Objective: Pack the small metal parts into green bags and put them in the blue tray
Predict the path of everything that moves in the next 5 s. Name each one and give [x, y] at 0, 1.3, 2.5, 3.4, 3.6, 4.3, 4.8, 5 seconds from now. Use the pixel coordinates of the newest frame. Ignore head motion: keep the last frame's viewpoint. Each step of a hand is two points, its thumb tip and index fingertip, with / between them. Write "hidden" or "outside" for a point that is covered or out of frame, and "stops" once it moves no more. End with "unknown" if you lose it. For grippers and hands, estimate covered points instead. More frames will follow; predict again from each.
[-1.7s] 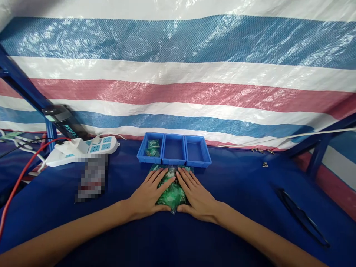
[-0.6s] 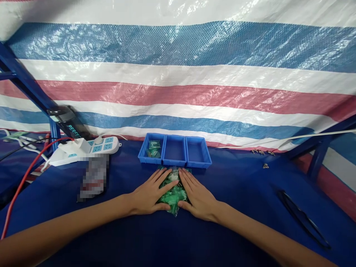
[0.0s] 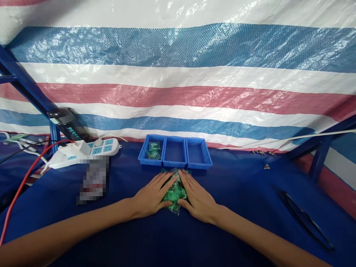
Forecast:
left hand: [173, 205]/[178, 178] [173, 196]/[177, 176] [173, 197]/[177, 174] [166, 178]/[172, 167] [167, 165]/[173, 163] [161, 157]/[166, 155] [149, 189]/[152, 186] [150, 188]/[151, 190]
right hand: [177, 201]/[180, 172] [177, 198]/[178, 173] [177, 196]/[179, 171] [189, 179]/[185, 171] [182, 169]/[183, 171] [180, 168]/[177, 169] [183, 171]/[179, 170] [183, 172]/[178, 171]

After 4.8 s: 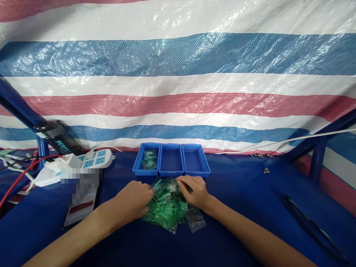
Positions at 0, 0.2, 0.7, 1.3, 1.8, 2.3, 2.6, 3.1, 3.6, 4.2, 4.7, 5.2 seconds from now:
small green plastic bag: [158, 185] [158, 186] [157, 187] [176, 176] [173, 174] [171, 175] [171, 176] [171, 176] [172, 175] [172, 177] stops
left hand: [145, 204]/[147, 200] [145, 202]/[147, 204] [146, 191]/[144, 196] [167, 175]/[170, 175] [169, 178]/[164, 186] [169, 180]/[169, 183] [169, 180]/[167, 182] [170, 180]/[168, 183] [171, 181]/[171, 178] [171, 182]/[170, 178] [169, 182]/[168, 184] [169, 179]/[169, 180]
right hand: [180, 181]/[175, 181] [180, 183]/[175, 182] [181, 183]/[177, 183] [180, 182]/[181, 190] [178, 180]/[181, 185] [175, 180]/[177, 185] [176, 181]/[177, 185] [175, 181]/[179, 185] [177, 179]/[179, 184] [176, 181]/[183, 188] stops

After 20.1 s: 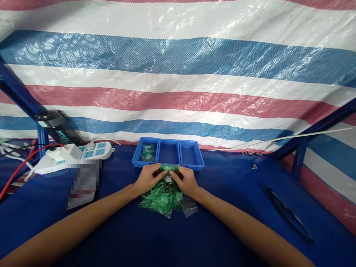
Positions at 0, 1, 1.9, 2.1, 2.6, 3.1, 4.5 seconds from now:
small green plastic bag: [169, 168] [169, 168] [151, 153] [145, 141] [148, 150] stops
left hand: [167, 171]/[161, 175] [167, 172]/[166, 172] [150, 154]/[150, 155] [145, 143]/[144, 146] [142, 148]/[147, 144] [159, 159]/[164, 159] [160, 164]/[160, 163]
right hand: [171, 171]/[176, 178] [173, 171]/[175, 174] [175, 170]/[171, 166] [175, 170]/[170, 167] [174, 170]/[169, 170] [175, 169]/[171, 169] [179, 164]/[176, 160]

